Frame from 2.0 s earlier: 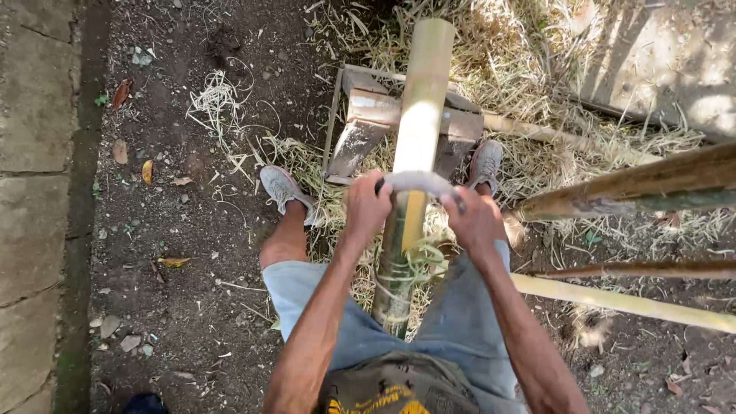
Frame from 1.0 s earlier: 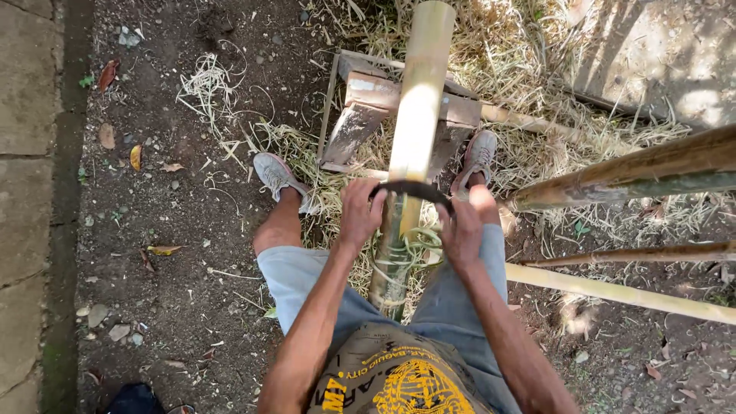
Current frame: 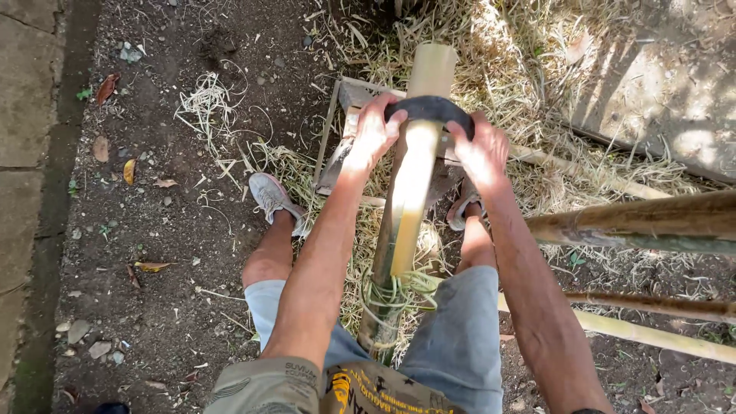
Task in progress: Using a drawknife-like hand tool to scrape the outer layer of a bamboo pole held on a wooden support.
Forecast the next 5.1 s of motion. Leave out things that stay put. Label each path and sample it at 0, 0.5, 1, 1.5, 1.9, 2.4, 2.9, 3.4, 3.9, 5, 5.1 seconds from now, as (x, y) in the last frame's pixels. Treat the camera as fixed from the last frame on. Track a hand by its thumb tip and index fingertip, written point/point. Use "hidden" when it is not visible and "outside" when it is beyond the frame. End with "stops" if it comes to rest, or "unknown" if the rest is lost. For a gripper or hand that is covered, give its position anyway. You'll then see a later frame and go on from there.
curved dark drawknife: (429, 107) (416, 157) (399, 258) (419, 155) (421, 107) (403, 230) (410, 210) (429, 98) (412, 178) (411, 246) (415, 233)
left hand: (402, 112)/(395, 105) (389, 159)/(384, 155) (376, 266)/(368, 261) (393, 160)/(387, 158) (394, 116)/(398, 109) (380, 233)/(376, 229) (383, 215)/(375, 215) (400, 106)/(396, 96) (382, 181)/(384, 176) (432, 212)/(416, 200) (429, 205)/(411, 197)
right hand: (453, 123)/(466, 126) (437, 166)/(449, 164) (423, 276)/(430, 263) (438, 167)/(451, 160) (446, 118)/(456, 116) (426, 242)/(439, 239) (431, 222)/(442, 219) (449, 111)/(467, 111) (435, 191)/(447, 196) (427, 259)/(430, 247) (429, 248)/(434, 232)

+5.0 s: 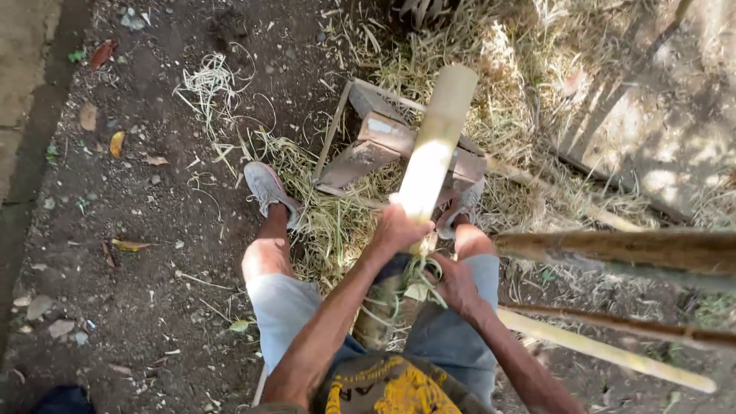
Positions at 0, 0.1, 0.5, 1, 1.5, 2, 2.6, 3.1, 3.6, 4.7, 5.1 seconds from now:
curved dark drawknife: (407, 259) (413, 246) (442, 144) (437, 144) (409, 266) (431, 179) (431, 167) (401, 265) (427, 146) (390, 249) (412, 215)
left hand: (431, 227)/(415, 214) (429, 220)/(411, 210) (416, 140)/(410, 136) (412, 142)/(406, 139) (386, 263)/(381, 256) (399, 179)/(395, 178) (403, 166)/(397, 164) (374, 270)/(370, 263) (396, 146)/(388, 147) (364, 251)/(360, 246) (383, 213)/(387, 209)
right hand: (422, 273)/(426, 261) (426, 263)/(432, 247) (456, 157)/(464, 155) (456, 158)/(464, 160) (424, 276)/(433, 266) (443, 189)/(452, 184) (447, 180)/(456, 179) (415, 276)/(429, 277) (443, 159)/(453, 154) (410, 261)/(421, 253) (432, 233)/(442, 231)

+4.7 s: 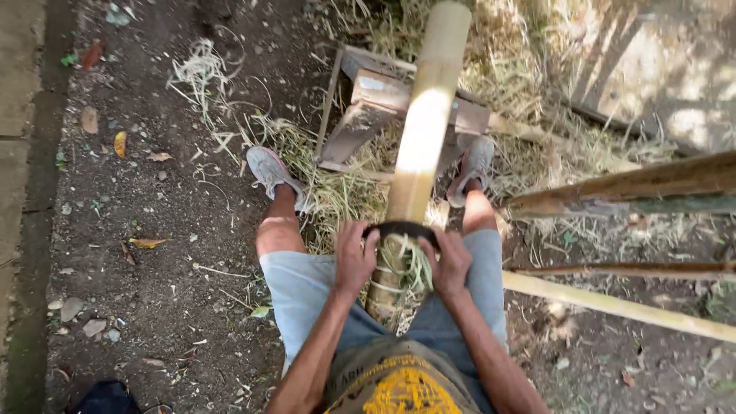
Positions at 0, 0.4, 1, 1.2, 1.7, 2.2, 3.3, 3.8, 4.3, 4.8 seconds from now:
curved dark drawknife: (401, 228) (423, 193) (443, 73) (433, 116) (413, 224) (429, 156) (413, 195) (410, 207) (439, 80) (419, 150)
left hand: (375, 232)/(371, 227) (392, 192)/(396, 188) (414, 73)/(411, 67) (404, 113)/(403, 113) (386, 225)/(385, 221) (398, 161)/(398, 164) (386, 195)/(390, 191) (385, 212)/(384, 204) (413, 88)/(414, 83) (391, 157)/(394, 146)
right hand: (423, 239)/(434, 230) (444, 209)/(454, 207) (460, 91)/(480, 97) (451, 125)/(462, 128) (428, 239)/(446, 244) (443, 170)/(467, 175) (427, 208)/(446, 214) (424, 219)/(444, 216) (456, 95)/(477, 102) (431, 163)/(452, 166)

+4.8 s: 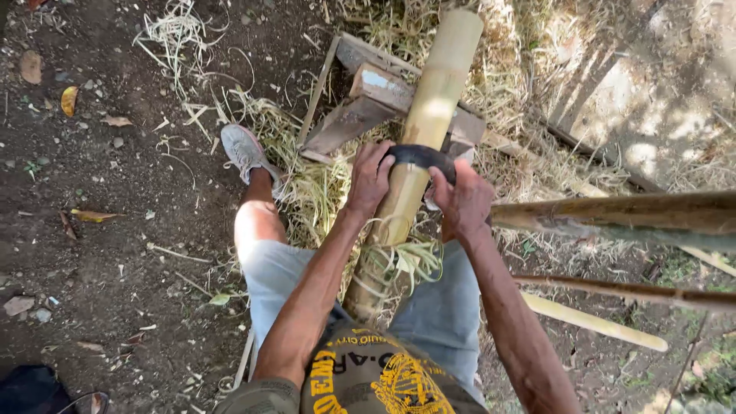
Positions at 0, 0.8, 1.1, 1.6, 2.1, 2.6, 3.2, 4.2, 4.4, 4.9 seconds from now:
curved dark drawknife: (420, 155) (405, 232) (392, 225) (406, 211) (435, 113) (434, 102) (411, 186) (441, 88) (441, 91) (406, 195)
thick partly scraped bamboo pole: (413, 164) (418, 179) (422, 170) (411, 165) stops
left hand: (390, 159)/(393, 148) (396, 210)/(384, 190) (422, 207)/(421, 191) (409, 199)/(388, 174) (409, 107)/(405, 106) (408, 99)/(401, 93) (380, 190)/(369, 181) (407, 91)/(399, 91) (411, 87)/(400, 83) (378, 201)/(367, 193)
right hand: (431, 170)/(451, 176) (411, 247)/(429, 242) (402, 239)/(421, 237) (409, 222)/(422, 217) (459, 135)/(462, 125) (456, 125)/(467, 116) (434, 203)/(443, 194) (462, 110)/(466, 100) (462, 110)/(467, 104) (424, 210)/(435, 204)

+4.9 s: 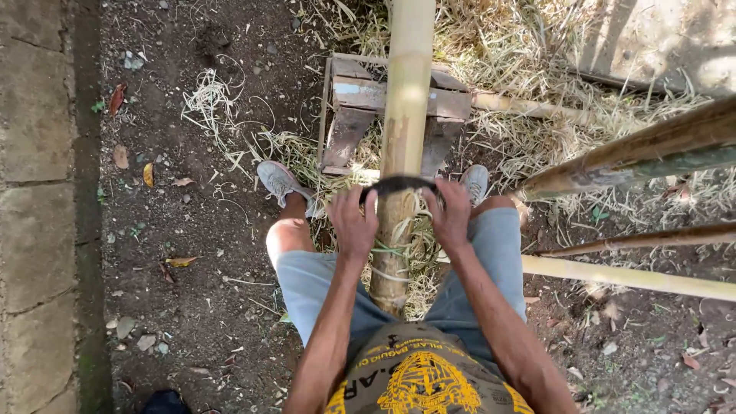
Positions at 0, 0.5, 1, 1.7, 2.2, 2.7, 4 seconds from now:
curved dark drawknife: (400, 183) (401, 138) (397, 82) (388, 228) (397, 112) (397, 91) (400, 64)
left hand: (373, 195)/(363, 190) (372, 151)/(372, 154) (365, 92)/(362, 85) (362, 241)/(353, 236) (371, 121)/(368, 118) (369, 100)/(363, 98) (370, 79)/(365, 75)
right hand: (423, 192)/(433, 184) (430, 145)/(439, 139) (430, 88)/(437, 87) (418, 241)/(425, 225) (425, 121)/(438, 115) (428, 104)/(438, 101) (434, 74)/(445, 73)

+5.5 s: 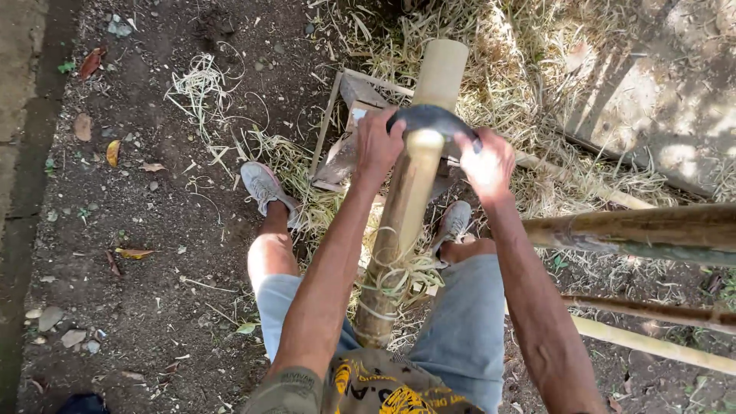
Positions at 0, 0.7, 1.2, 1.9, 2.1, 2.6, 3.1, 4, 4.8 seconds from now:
curved dark drawknife: (431, 117) (390, 223) (385, 260) (402, 252) (406, 250) (404, 245) (439, 133) (430, 156) (418, 168)
left hand: (398, 124)/(396, 112) (364, 228)/(359, 217) (403, 216)/(387, 187) (420, 213)/(390, 175) (422, 216)/(396, 184) (378, 249)/(374, 240) (408, 137)/(403, 127) (399, 162)/(395, 155) (391, 171)/(383, 157)
right hand: (461, 137)/(472, 140) (420, 241)/(431, 238) (412, 270)/(419, 254) (420, 267)/(428, 255) (421, 265)/(429, 255) (424, 261)/(433, 252) (467, 148)/(474, 142) (454, 172)/(461, 168) (445, 186)/(457, 183)

